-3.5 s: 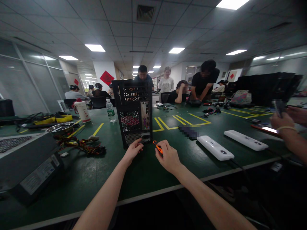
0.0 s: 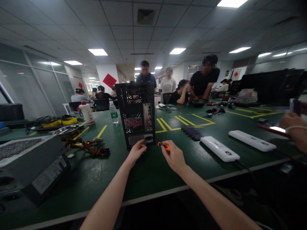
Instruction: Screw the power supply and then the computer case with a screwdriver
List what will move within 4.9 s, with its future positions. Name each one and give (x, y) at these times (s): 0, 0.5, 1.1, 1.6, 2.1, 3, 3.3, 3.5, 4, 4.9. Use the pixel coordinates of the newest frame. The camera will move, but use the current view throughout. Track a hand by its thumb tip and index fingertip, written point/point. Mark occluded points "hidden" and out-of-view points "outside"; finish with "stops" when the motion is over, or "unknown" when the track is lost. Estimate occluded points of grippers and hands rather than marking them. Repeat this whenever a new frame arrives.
orange and black screwdriver: (162, 145) (162, 148) (165, 146) (163, 148) (163, 146) (153, 147) stops
right hand: (164, 147)/(162, 144) (168, 146)/(167, 145) (171, 143)/(170, 143) (167, 146)/(167, 145) (166, 149)/(163, 145) (156, 155)/(153, 151) stops

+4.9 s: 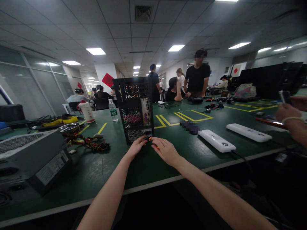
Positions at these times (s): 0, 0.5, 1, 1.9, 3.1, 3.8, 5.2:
orange and black screwdriver: (151, 139) (151, 140) (150, 140) (149, 142) (148, 142) (150, 142) (151, 149)
left hand: (145, 142)/(146, 136) (146, 142)/(146, 136) (147, 142)/(149, 139) (149, 140)/(150, 143) (147, 140)/(148, 138) (145, 138)/(146, 136) (144, 137)/(145, 136)
right hand: (154, 147)/(151, 143) (154, 148)/(151, 144) (153, 149)/(150, 146) (152, 152)/(148, 147) (151, 151)/(148, 146) (153, 148)/(151, 146) (149, 143)/(146, 148)

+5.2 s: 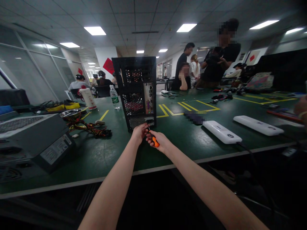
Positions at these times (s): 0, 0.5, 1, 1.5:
right hand: (150, 131)/(148, 135) (151, 130)/(152, 131) (149, 139)/(151, 131) (148, 135)/(152, 132)

